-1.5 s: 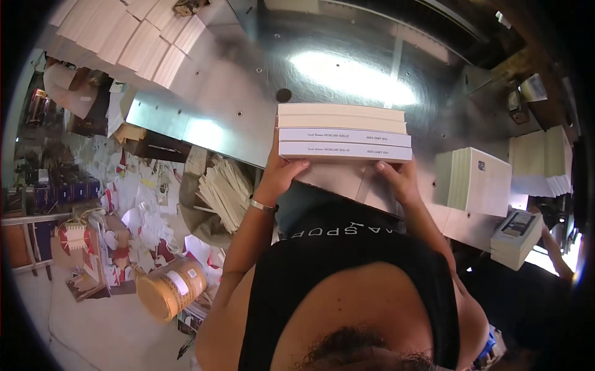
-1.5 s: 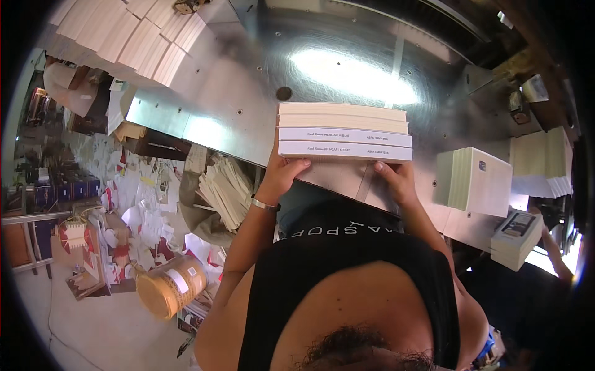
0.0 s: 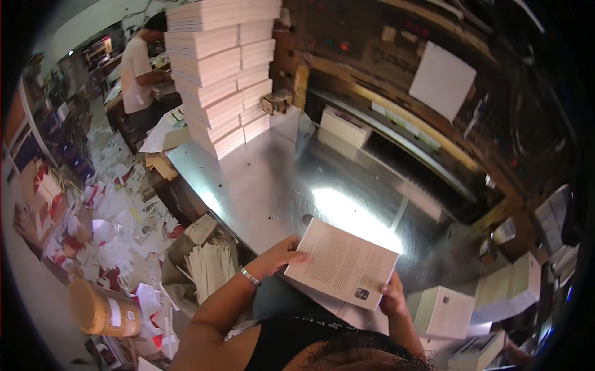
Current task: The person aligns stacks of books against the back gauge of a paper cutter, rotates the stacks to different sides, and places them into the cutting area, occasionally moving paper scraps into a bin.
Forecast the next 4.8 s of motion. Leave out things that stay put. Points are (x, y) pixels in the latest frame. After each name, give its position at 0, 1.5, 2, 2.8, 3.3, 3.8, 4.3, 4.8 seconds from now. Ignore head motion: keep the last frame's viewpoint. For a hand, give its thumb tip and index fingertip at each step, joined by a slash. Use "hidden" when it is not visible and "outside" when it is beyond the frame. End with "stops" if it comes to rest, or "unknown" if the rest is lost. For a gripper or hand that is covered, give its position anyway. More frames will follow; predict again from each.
stack of four paperback books: (342, 263) outside outside hidden hidden hidden hidden hidden
stack of four paperback books: (344, 127) (344, 127) (344, 127) (344, 127) (341, 131) (339, 129) (365, 153) (379, 235)
left hand: (307, 255)/(310, 241) (283, 212)/(266, 191) (282, 212)/(265, 191) (275, 213)/(258, 190) unknown
right hand: (383, 286)/(378, 256) outside outside (341, 151)/(346, 153) (353, 129)/(365, 144) (357, 127)/(372, 143) (384, 158)/(390, 160) (411, 225)/(410, 218)

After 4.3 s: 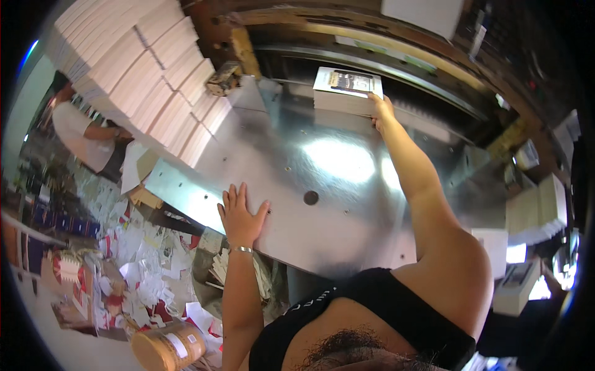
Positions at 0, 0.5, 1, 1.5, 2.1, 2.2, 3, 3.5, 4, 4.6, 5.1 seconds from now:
stack of four paperback books: (347, 91) (391, 180) (403, 186) (405, 184) (419, 173) (411, 182) (318, 256) (336, 256) (361, 232) (350, 232) (359, 234)
left hand: (268, 203)/(244, 183) (275, 203)/(254, 183) (397, 260)/(383, 215) (408, 258)/(402, 215) (405, 256)/(403, 217) (400, 258)/(400, 221) (259, 265)/(274, 255) (304, 273)/(283, 234) (324, 253)/(324, 234) (301, 254)/(298, 233) (320, 223)/(306, 183)
right hand: (370, 91)/(377, 90) (424, 160)/(419, 151) (411, 163)/(414, 133) (411, 206)/(414, 177) (452, 157)/(449, 140) (439, 175)/(435, 161) (328, 231)/(317, 215) (379, 238)/(375, 199) (391, 254)/(409, 211) (385, 256)/(408, 214) (397, 246)/(417, 220)

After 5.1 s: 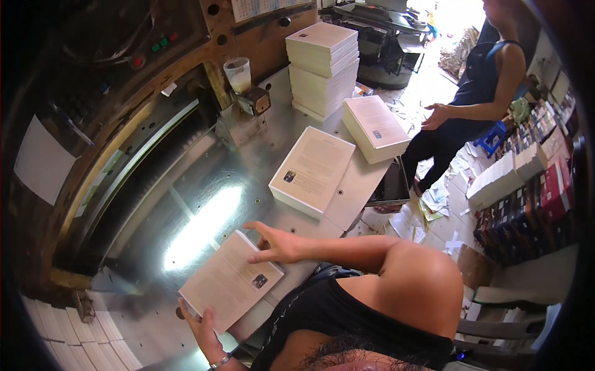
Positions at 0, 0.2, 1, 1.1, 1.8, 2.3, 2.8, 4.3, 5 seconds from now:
stack of four paperback books: (231, 283) (233, 280) (200, 303) (194, 322) outside outside stops
stack of five untrimmed paperback books: (312, 172) (312, 172) (312, 172) (312, 172) (312, 172) (312, 172) (312, 172) (310, 171) (274, 210)
left hand: (208, 308)/(180, 297) (207, 300)/(180, 292) (215, 323)/(204, 346) (212, 327)/(202, 351) outside outside outside (276, 212)/(265, 199) (204, 211)/(216, 201)
right hand: (250, 261)/(247, 224) (253, 248)/(253, 218) (220, 277)/(210, 263) (212, 295)/(200, 283) (200, 357)/(167, 346) (202, 355)/(171, 348) (195, 356)/(172, 347) (323, 202)/(335, 177) (314, 207)/(291, 187)

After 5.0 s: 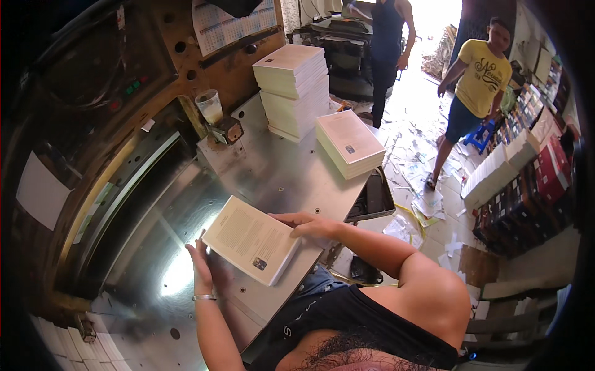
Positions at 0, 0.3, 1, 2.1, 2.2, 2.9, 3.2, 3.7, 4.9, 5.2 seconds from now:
stack of five untrimmed paperback books: (252, 240) (255, 253) (281, 275) (249, 258) (245, 253) (249, 259) (251, 265) (237, 273) (219, 279) (222, 275)
left hand: (185, 243)/(199, 232) (197, 273)/(214, 259) (276, 322)/(241, 306) (256, 291)/(222, 269) (252, 285)/(221, 264) (255, 294)/(219, 271) (257, 298)/(222, 274) (257, 297)/(219, 271) (229, 311)/(169, 273) (240, 309)/(187, 279)
right hand: (293, 234)/(269, 215) (309, 246)/(290, 229) (316, 258)/(301, 236) (299, 253)/(285, 232) (295, 251)/(281, 229) (298, 256)/(282, 228) (299, 258)/(280, 226) (274, 263)/(229, 242) (277, 278)/(254, 242) (278, 278)/(254, 242)

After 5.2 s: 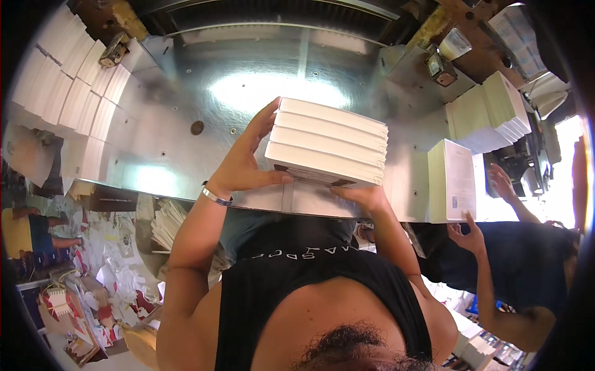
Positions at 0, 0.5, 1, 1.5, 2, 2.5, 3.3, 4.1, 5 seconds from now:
stack of five untrimmed paperback books: (328, 142) (330, 142) (332, 138) (330, 149) (335, 150) (362, 163) (225, 29) (221, 19) (204, 16)
left hand: (293, 179)/(283, 104) (287, 177)/(279, 116) (286, 175)/(284, 121) (296, 176)/(296, 123) (300, 161)/(301, 99) (371, 136)/(369, 131) (216, 32)/(212, 43) (210, 16)/(210, 12) (306, 74)/(299, 61)
right hand: (332, 190)/(349, 145) (330, 190)/(344, 154) (334, 185)/(345, 151) (383, 175)/(383, 89) (403, 163)/(413, 93) (396, 194)/(403, 176) (266, 25)/(269, 26) (243, 53)/(249, 35) (452, 234)/(450, 227)

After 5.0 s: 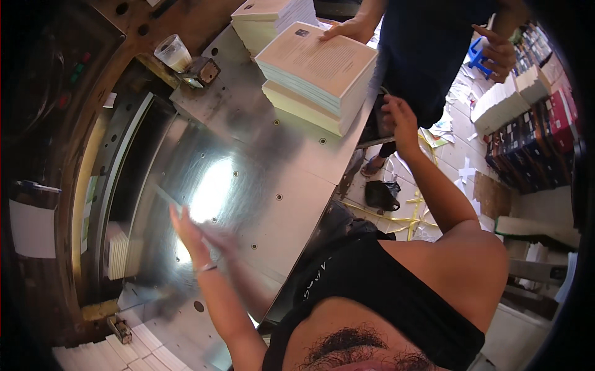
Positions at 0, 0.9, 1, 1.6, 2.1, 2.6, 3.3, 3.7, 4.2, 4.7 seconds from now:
stack of five untrimmed paperback books: (316, 67) (315, 63) (309, 63) (271, 140) (255, 251) (230, 249) (225, 232) (227, 232) (230, 241) (195, 272)
left hand: (183, 204)/(174, 200) (346, 140)/(329, 103) (348, 139)/(327, 101) (300, 165)/(245, 136) (278, 251)/(267, 234) (254, 270)/(213, 254) (253, 253)/(236, 246) (256, 258)/(233, 248) (265, 261)/(236, 243) (235, 276)/(178, 255)
right hand: (391, 99)/(385, 96) (341, 30)/(333, 40) (338, 30)/(324, 31) (320, 65)/(313, 45) (294, 166)/(278, 168) (290, 215)/(241, 165) (270, 214)/(249, 161) (263, 206)/(200, 163) (269, 227)/(219, 217) (280, 220)/(226, 183)

